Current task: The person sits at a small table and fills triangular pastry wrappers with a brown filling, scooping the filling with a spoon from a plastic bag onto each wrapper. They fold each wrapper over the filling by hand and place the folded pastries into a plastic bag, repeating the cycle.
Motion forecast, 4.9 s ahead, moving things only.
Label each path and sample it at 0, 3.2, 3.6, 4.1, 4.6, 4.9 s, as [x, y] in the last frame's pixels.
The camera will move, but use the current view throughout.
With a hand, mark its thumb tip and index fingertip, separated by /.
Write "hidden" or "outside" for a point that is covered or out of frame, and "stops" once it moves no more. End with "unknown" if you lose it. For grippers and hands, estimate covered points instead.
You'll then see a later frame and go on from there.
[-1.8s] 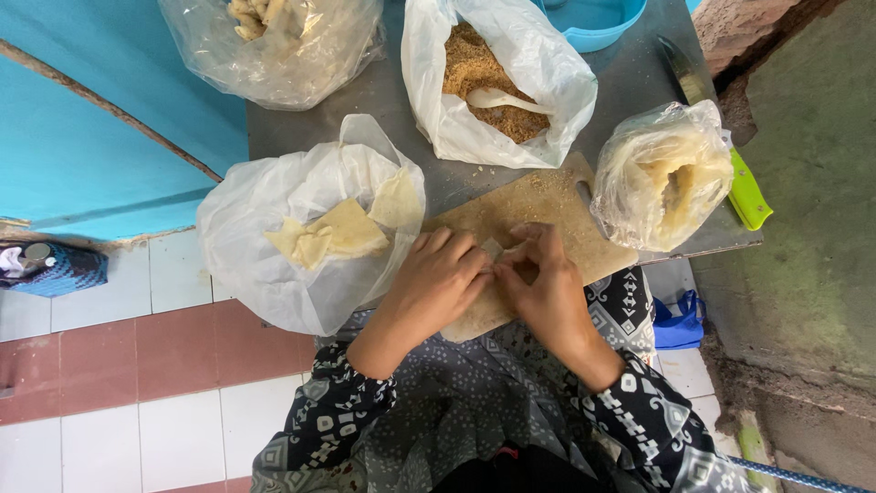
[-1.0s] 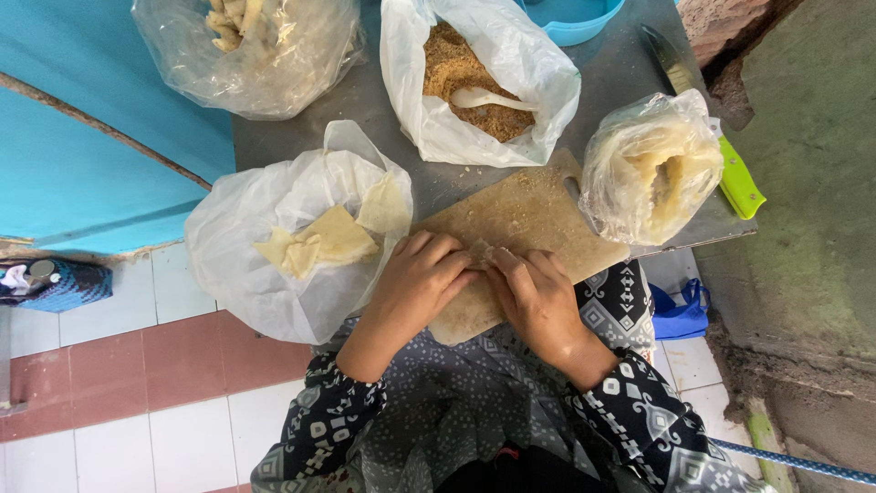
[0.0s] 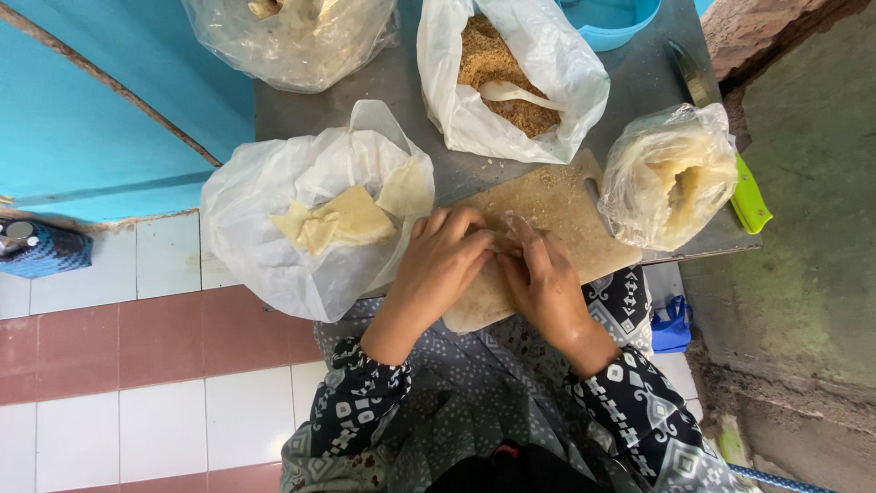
triangular pastry wrapper: hidden hidden hidden [351, 171] [442, 196] [478, 253]
stack of pale yellow pastry wrappers: [344, 220] [344, 220] [350, 210] [352, 187] [342, 210] [342, 210]
left hand: [488, 257]/[488, 240] [249, 12]/outside [333, 216]/[329, 209] [348, 186]/[363, 184] [392, 214]/[398, 198] [456, 249]/[473, 235]

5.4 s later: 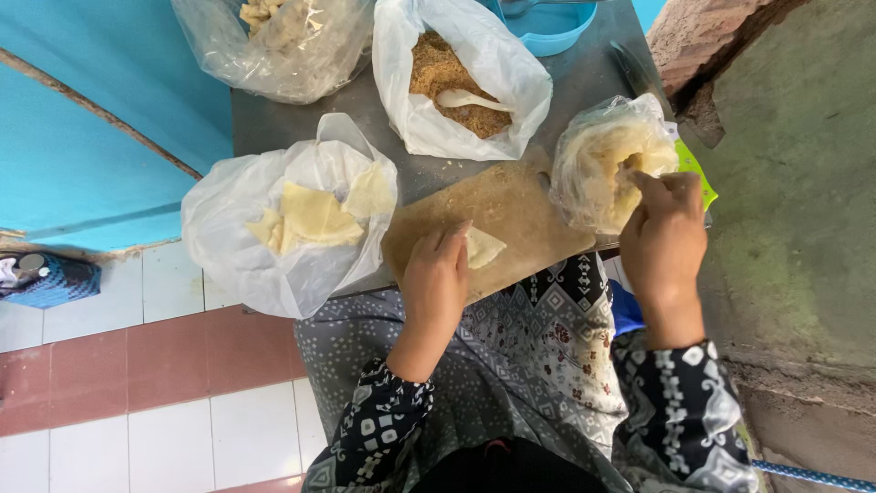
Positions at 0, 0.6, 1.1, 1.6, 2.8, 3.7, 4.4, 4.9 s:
white plastic spoon: [469, 100] [469, 100] [469, 100] [469, 100] [491, 104] [476, 254] [483, 127] [480, 117]
left hand: [462, 246]/[463, 221] [444, 251]/[427, 217] [439, 249]/[429, 227] [442, 252]/[433, 253] [446, 259]/[435, 251] [445, 257]/[430, 228] [450, 257]/[441, 229] [455, 264]/[443, 230]
right hand: [637, 208]/[620, 177] [600, 231]/[578, 213] [506, 241]/[476, 210] [515, 180]/[486, 149] [541, 93]/[557, 53] [511, 324]/[487, 297] [530, 148]/[526, 122] [497, 257]/[500, 219]

